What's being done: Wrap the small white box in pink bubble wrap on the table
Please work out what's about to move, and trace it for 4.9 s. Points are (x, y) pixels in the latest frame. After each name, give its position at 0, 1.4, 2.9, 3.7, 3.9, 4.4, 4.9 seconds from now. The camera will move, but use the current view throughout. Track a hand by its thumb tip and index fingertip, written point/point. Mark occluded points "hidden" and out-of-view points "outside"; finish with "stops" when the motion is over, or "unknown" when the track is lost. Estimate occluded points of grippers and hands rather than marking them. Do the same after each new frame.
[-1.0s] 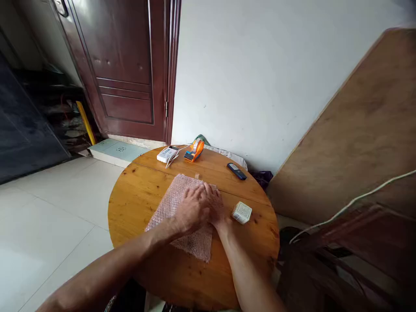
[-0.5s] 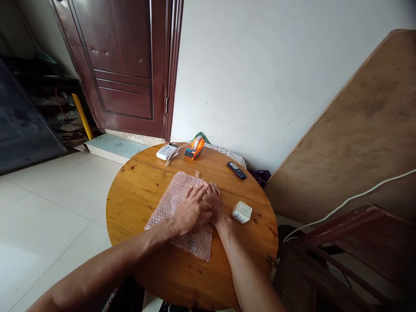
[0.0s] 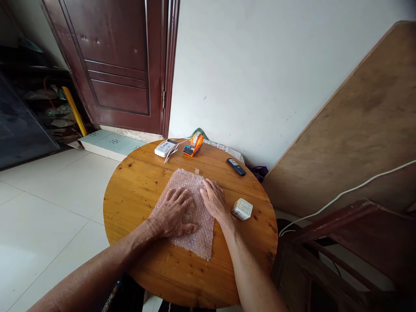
pink bubble wrap sheet: (186, 213) (183, 205) (188, 211) (188, 209) (190, 193) (196, 196) (194, 196)
small white box: (242, 209) (184, 195) (189, 204) stops
left hand: (198, 232)/(194, 200) (195, 224)/(196, 195) (174, 206)/(178, 195) (170, 228)/(172, 234) (175, 207)/(178, 212) (179, 200)/(185, 192) (186, 202)/(185, 201)
right hand: (202, 189)/(201, 180) (181, 191)/(182, 187) (188, 212)/(189, 194) (187, 212)/(190, 197) (204, 201)/(198, 190) (196, 204)/(197, 205) (197, 203)/(196, 203)

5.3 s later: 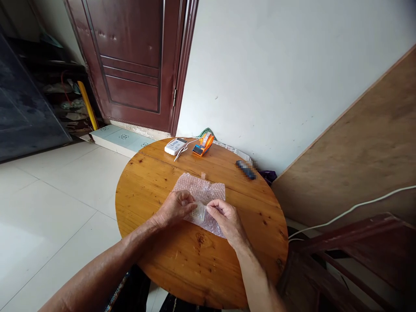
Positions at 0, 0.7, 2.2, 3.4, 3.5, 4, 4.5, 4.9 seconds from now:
left hand: (195, 205)/(193, 208) (195, 206)/(193, 207) (192, 206)/(193, 206) (199, 220)/(204, 221) (201, 221)/(203, 222) (199, 217)/(200, 219) (196, 219)/(199, 219) (202, 213)/(199, 209)
right hand: (207, 205)/(208, 210) (212, 206)/(207, 203) (191, 216)/(192, 196) (210, 214)/(220, 197) (211, 211)/(221, 196) (206, 201)/(218, 191) (205, 204)/(212, 192) (207, 216)/(207, 192)

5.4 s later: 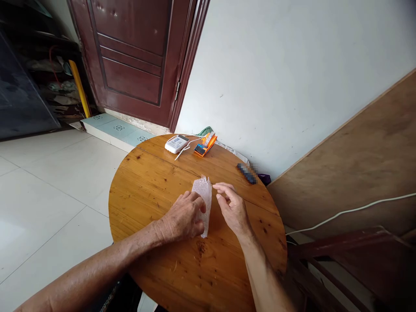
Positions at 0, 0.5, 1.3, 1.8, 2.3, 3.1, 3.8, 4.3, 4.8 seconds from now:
pink bubble wrap sheet: (202, 199) (202, 201) (203, 205) (203, 206) (199, 209) (199, 212) (205, 206) stops
left hand: (197, 222)/(204, 214) (196, 224)/(205, 214) (196, 222)/(205, 193) (194, 224)/(212, 196) (196, 221)/(208, 189) (199, 217)/(214, 186) (197, 220)/(208, 192) (198, 219)/(209, 197) (200, 218)/(208, 215)
right hand: (220, 194)/(213, 187) (205, 192)/(200, 195) (214, 187)/(214, 182) (214, 189)/(213, 180) (212, 190)/(213, 180) (210, 190)/(212, 180) (209, 197)/(216, 208) (205, 199)/(201, 205) (214, 191)/(213, 192)

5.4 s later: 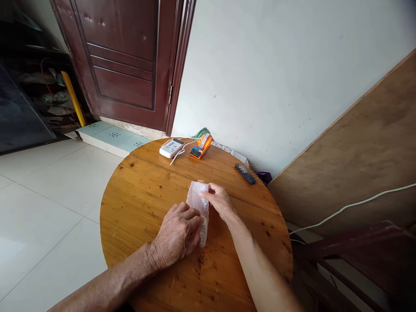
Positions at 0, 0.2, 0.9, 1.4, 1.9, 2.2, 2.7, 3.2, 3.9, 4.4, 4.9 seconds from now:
pink bubble wrap sheet: (198, 206) (199, 206) (197, 233) (197, 234) (196, 224) (197, 221) (197, 221) (199, 219) (200, 218) (200, 217) (201, 215)
small white box: hidden hidden hidden hidden (197, 226) (198, 224) (197, 223) (199, 219) (200, 217) hidden hidden
left hand: (197, 227)/(203, 226) (196, 224)/(202, 225) (191, 228)/(196, 211) (192, 233)/(202, 220) (204, 224)/(205, 208) (203, 218)/(196, 195) (201, 218)/(196, 192) (197, 210)/(195, 201) (198, 220)/(199, 207) (198, 217)/(198, 206) (197, 216)/(199, 210)
right hand: (200, 192)/(203, 193) (203, 193)/(208, 194) (201, 239)/(200, 241) (202, 239)/(201, 240) (201, 205)/(201, 210) (205, 206)/(200, 208) (199, 199)/(199, 204) (203, 200)/(201, 205) (204, 198)/(202, 203) (205, 207)/(200, 211) (206, 214)/(200, 218)

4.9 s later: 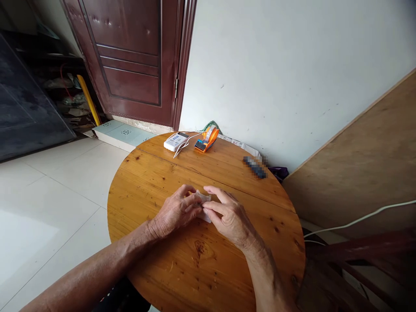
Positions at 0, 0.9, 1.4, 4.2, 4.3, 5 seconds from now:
left hand: (199, 207)/(202, 202) (202, 209)/(204, 202) (201, 209)/(203, 203) (180, 229)/(181, 229) (189, 213)/(191, 212) (200, 210)/(206, 185)
right hand: (208, 205)/(202, 209) (213, 202)/(205, 202) (211, 204)/(203, 207) (207, 203)/(203, 208) (208, 204)/(203, 208) (209, 199)/(204, 195)

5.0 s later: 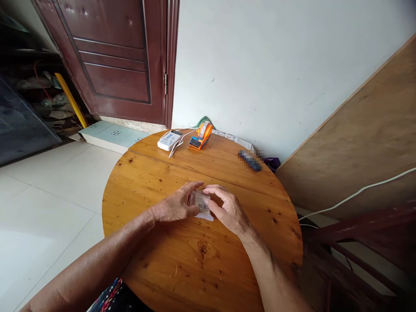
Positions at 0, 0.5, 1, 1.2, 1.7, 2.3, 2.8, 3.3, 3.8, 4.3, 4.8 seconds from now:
pink bubble wrap sheet: (201, 205) (203, 206) (199, 213) (198, 214) (205, 204) (205, 204) (207, 203) (193, 210) (199, 205) (205, 225) (197, 223)
small white box: (201, 205) (201, 209) (202, 212) (203, 214) (203, 217) (203, 217) (203, 217) (203, 217) (203, 217) (204, 219) (217, 211)
left hand: (199, 210)/(203, 184) (204, 204)/(203, 177) (197, 198)/(199, 192) (196, 198)/(202, 192) (198, 190)/(192, 190) (178, 179)/(177, 182) (185, 204)/(198, 194) (192, 309)/(205, 307) (203, 253)/(195, 254) (203, 232)/(200, 211) (213, 256)/(199, 198)
right hand: (207, 198)/(202, 194) (211, 174)/(208, 175) (217, 167)/(217, 165) (214, 181)/(218, 185) (221, 189)/(223, 196) (230, 193)/(227, 188) (230, 193)/(228, 181) (229, 192)/(229, 180) (227, 191)/(227, 177) (223, 201)/(215, 189) (217, 213)/(218, 200)

